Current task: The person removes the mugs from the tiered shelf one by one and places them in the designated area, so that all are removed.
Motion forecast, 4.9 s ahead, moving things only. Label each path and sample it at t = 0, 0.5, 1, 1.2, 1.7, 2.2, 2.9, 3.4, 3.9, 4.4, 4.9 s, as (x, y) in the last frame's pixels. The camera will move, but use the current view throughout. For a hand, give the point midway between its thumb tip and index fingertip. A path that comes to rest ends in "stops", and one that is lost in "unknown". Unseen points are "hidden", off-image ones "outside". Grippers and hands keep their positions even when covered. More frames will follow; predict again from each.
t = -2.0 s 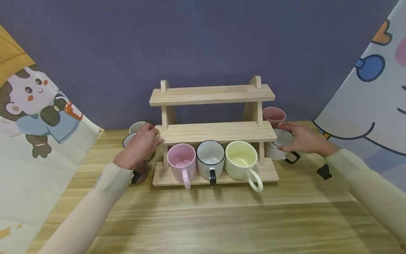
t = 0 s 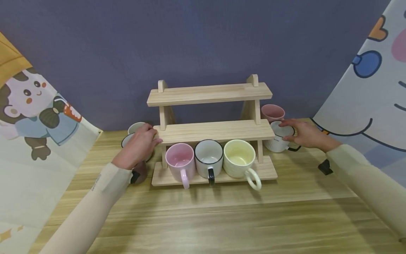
pale yellow mug: (239, 159) (239, 159) (239, 159) (239, 159) (239, 159) (239, 159) (239, 161) (241, 161) (263, 159) (286, 160) (299, 159)
right hand: (285, 132) (285, 126) (267, 134) (253, 144) (240, 153) (238, 155) (239, 157) (242, 158) (265, 156) (288, 155) (302, 155)

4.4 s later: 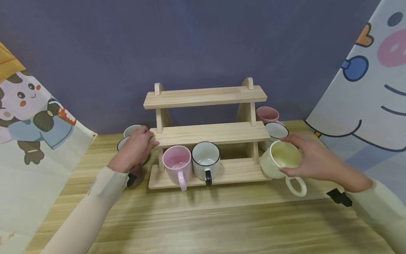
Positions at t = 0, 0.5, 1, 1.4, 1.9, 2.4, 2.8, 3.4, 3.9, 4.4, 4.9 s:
pale yellow mug: (281, 160) (293, 160) (288, 160) (284, 159) (283, 158) (284, 157) stops
right hand: (283, 156) (296, 156) (290, 157) (286, 156) (287, 156) (291, 156) (292, 155) (277, 142) (252, 144) (218, 152) (200, 155)

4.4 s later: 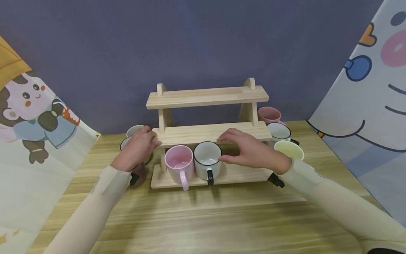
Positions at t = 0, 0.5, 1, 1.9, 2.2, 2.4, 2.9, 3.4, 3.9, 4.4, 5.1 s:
white mug with black rim and handle: (208, 161) (207, 161) (207, 164) (277, 167) (296, 173) (303, 176) (298, 182) (297, 184) (298, 182) stops
right hand: (220, 152) (202, 155) (205, 157) (277, 163) (295, 168) (303, 172) (300, 178) (299, 183) (302, 180) (306, 180) (274, 137)

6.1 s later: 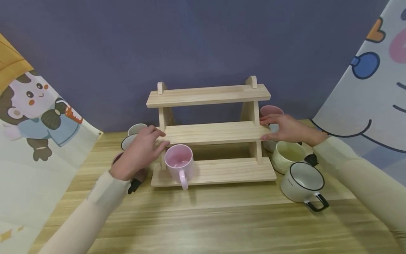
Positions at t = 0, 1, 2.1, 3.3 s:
light pink mug: (180, 164) (176, 164) (135, 207) (130, 200)
left hand: (167, 140) (178, 162) (134, 205) (127, 200)

